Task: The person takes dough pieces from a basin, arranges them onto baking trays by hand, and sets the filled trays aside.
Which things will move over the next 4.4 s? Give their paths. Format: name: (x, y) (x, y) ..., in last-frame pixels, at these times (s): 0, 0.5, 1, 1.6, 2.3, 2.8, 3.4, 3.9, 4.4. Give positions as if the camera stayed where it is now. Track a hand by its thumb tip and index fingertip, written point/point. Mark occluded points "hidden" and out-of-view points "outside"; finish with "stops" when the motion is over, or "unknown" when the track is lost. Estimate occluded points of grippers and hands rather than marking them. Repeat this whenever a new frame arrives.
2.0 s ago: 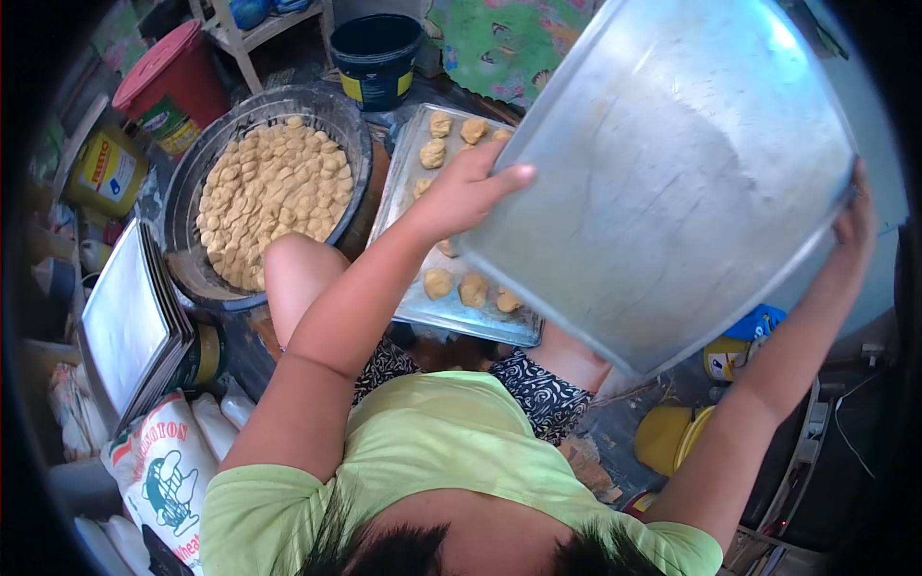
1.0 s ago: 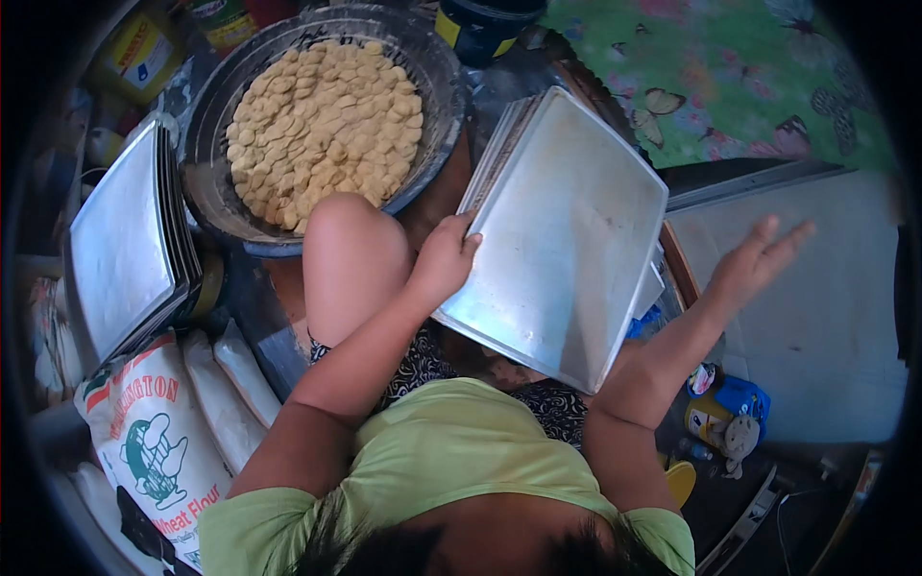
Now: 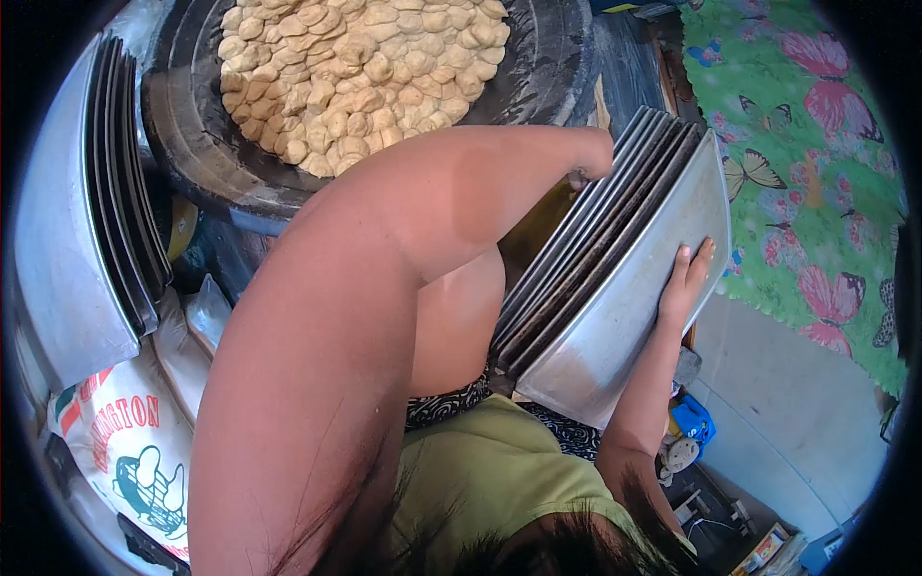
metal baking tray: (634, 295) (636, 296) (638, 294) (678, 247) stops
handful of dough pieces: hidden hidden hidden hidden hidden (376, 150) (356, 154) (378, 120) (706, 277)
left hand: (586, 175)/(586, 175) (605, 176)/(604, 165) (643, 191)/(629, 173) (447, 13)/outside (372, 122)/(330, 103) (378, 133)/(345, 125) (364, 177)/(339, 131) (371, 128)/(358, 80) (687, 285)/(719, 210)
right hand: (685, 245)/(709, 237) (686, 247)/(708, 240) (687, 247)/(711, 240) (717, 197)/(754, 180) (356, 161)/(382, 151) (389, 132)/(418, 119) (384, 183)/(380, 127) (395, 123)/(396, 84) (698, 296)/(729, 227)

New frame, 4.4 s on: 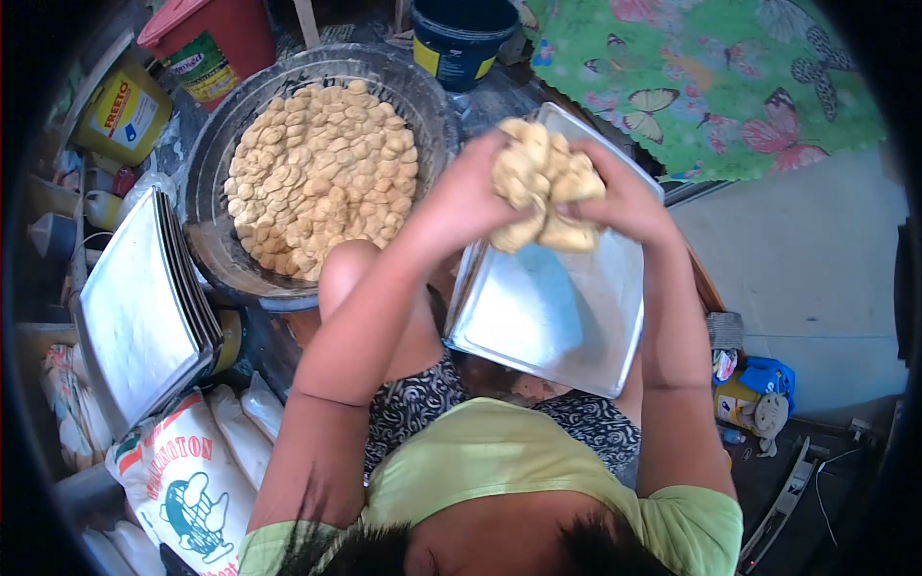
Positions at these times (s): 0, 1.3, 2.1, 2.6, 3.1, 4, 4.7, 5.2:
metal baking tray: (555, 274) (562, 250) stops
handful of dough pieces: (545, 187) (569, 258) (569, 258) (569, 258) (569, 258) (569, 258) hidden hidden
dough piece: hidden (476, 234) (535, 132) (534, 131) (534, 130) (557, 129) (564, 130) (564, 130)
dough piece: hidden (560, 198) (560, 198) (560, 198) (616, 171) (619, 165) stops
dough piece: hidden (670, 232) (670, 232) (670, 232) (656, 184) (645, 179) stops
dough piece: hidden hidden hidden hidden hidden (549, 224) (549, 224) (566, 183)
dough piece: hidden hidden hidden hidden hidden hidden (591, 236) (596, 214)
left hand: (533, 202)/(519, 141) (485, 247)/(467, 214) (540, 134)/(540, 115) (562, 149)/(567, 133) (606, 175)/(609, 158) (561, 133)/(561, 111) (533, 163)/(537, 144) (571, 175)/(579, 166)
right hand: (565, 209)/(560, 149) (633, 230)/(641, 218) (581, 189)/(586, 168) (602, 192)/(610, 178) (622, 169)/(625, 165) (618, 181)/(632, 160) (576, 230)/(580, 211) (607, 191)/(623, 175)

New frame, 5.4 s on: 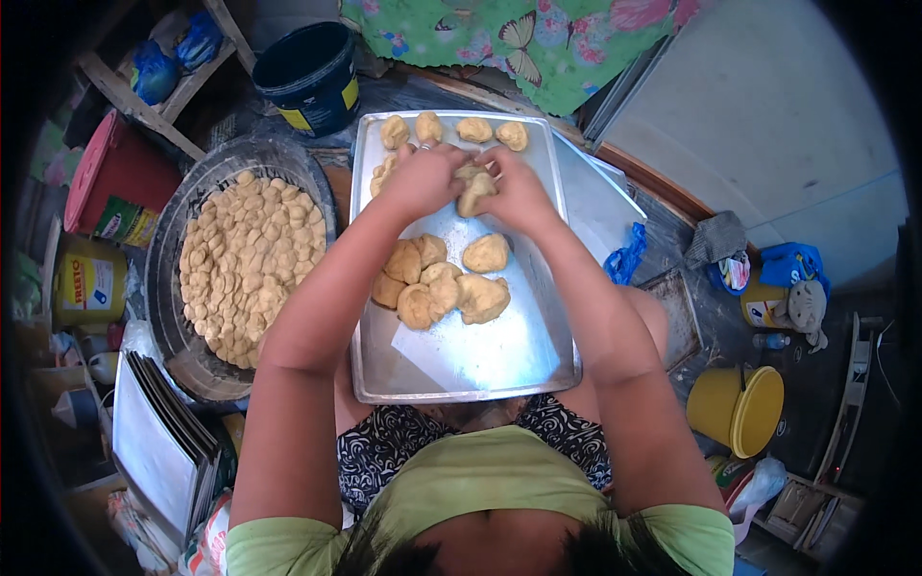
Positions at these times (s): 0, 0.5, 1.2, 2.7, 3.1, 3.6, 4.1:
dough piece: (477, 194) (511, 160) (510, 165) stops
dough piece: hidden hidden (402, 251) (387, 220) stops
left hand: (459, 176)/(468, 151) (464, 171)/(462, 158) (425, 166)/(434, 147) (400, 252)/(395, 237) (386, 235)/(386, 213) (390, 178)/(382, 157) (426, 178)/(424, 155)
right hand: (482, 192)/(482, 164) (508, 168)/(512, 151) (498, 180)/(511, 148) (446, 274)/(436, 243) (457, 198)/(454, 181) (463, 169)/(458, 148) (472, 211)/(463, 198)

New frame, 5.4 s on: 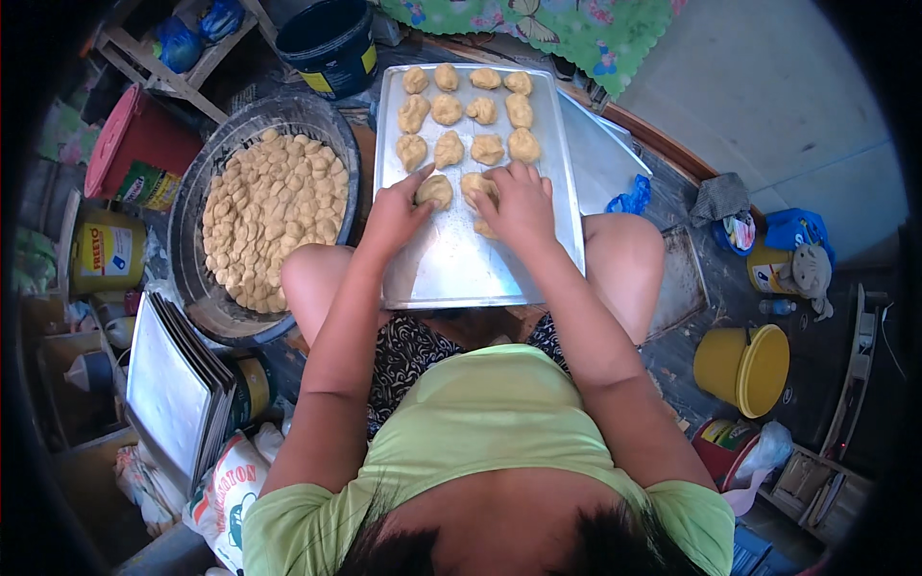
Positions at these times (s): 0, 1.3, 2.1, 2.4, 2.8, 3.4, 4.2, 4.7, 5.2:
dough piece: (434, 192) (446, 191) (454, 191) (446, 196) (454, 193) stops
dough piece: (486, 228) (486, 228) (429, 239) (427, 250) (437, 252) (436, 252) (427, 250) stops
dough piece: hidden hidden hidden hidden hidden hidden (440, 252) (466, 232) (472, 245)
dough piece: hidden hidden hidden hidden hidden hidden (459, 243) (503, 241) hidden
left hand: (439, 201)/(430, 170) (448, 201)/(440, 176) (412, 207)/(411, 183) (420, 207)/(411, 183) (317, 191)/(309, 178) (361, 254)/(353, 229) (440, 258)/(437, 223) (462, 254)/(478, 241) (302, 224)/(296, 201)
right hand: (479, 192)/(495, 178) (503, 205)/(502, 171) (430, 249)/(434, 227) (447, 206)/(441, 186) (423, 256)/(424, 240) (427, 271)/(422, 249) (455, 239)/(452, 214) (505, 239)/(510, 227) (481, 266)/(469, 223)

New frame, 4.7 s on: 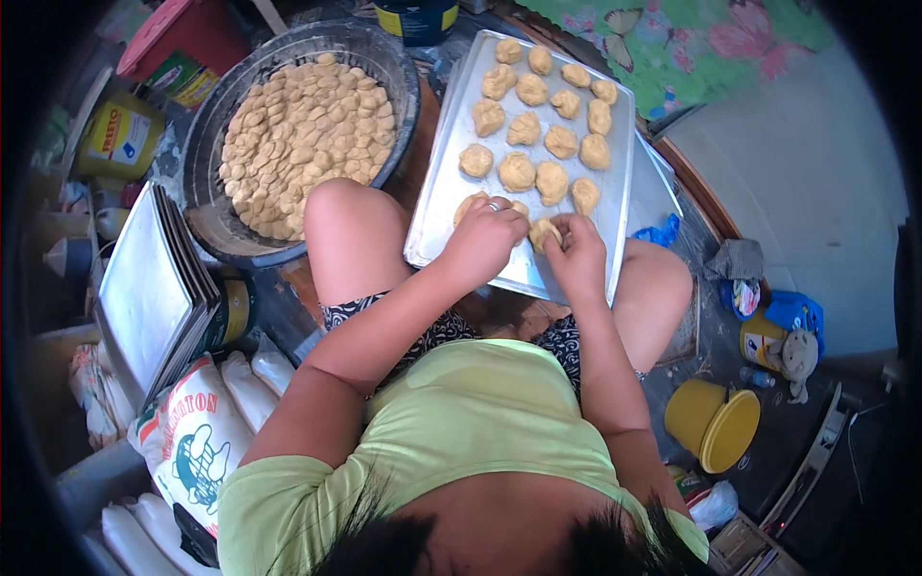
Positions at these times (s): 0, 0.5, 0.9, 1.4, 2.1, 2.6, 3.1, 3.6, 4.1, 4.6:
metal baking tray: (651, 190) (651, 190) (651, 190) (651, 190) (651, 190) (651, 190) (651, 190) (651, 190) (651, 190) (627, 185)
dough piece: hidden hidden hidden (453, 203) (574, 245) (576, 248) stops
left hand: (505, 235)/(524, 228) (344, 155)/(346, 129) (339, 225)/(332, 217) (429, 217)/(424, 202) (412, 182)/(415, 155) (502, 239)/(515, 225) (532, 248)/(543, 219) (469, 234)/(477, 201) (499, 220)/(500, 191) (553, 225)/(554, 191)
right hand: (549, 234)/(557, 223) (520, 253)/(521, 207) (484, 230)/(487, 185) (534, 224)/(530, 193) (575, 250)/(585, 232) (548, 257)/(554, 226) (571, 254)/(584, 230) (531, 257)/(541, 219) (542, 222)/(551, 187) (621, 223)/(629, 209)

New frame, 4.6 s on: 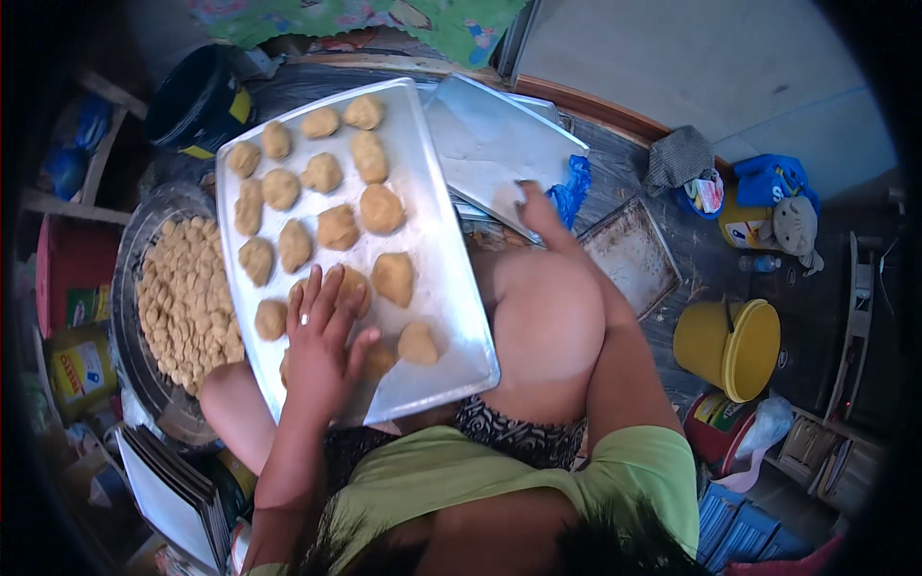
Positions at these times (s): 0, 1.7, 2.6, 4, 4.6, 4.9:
metal baking tray: (501, 151) (588, 131) (344, 254) (269, 191) stops
left hand: (376, 328)/(359, 287) (171, 255)/(156, 164) (268, 322)/(263, 305) (229, 338)/(211, 326) (242, 349)/(246, 354) (208, 331)/(189, 339)

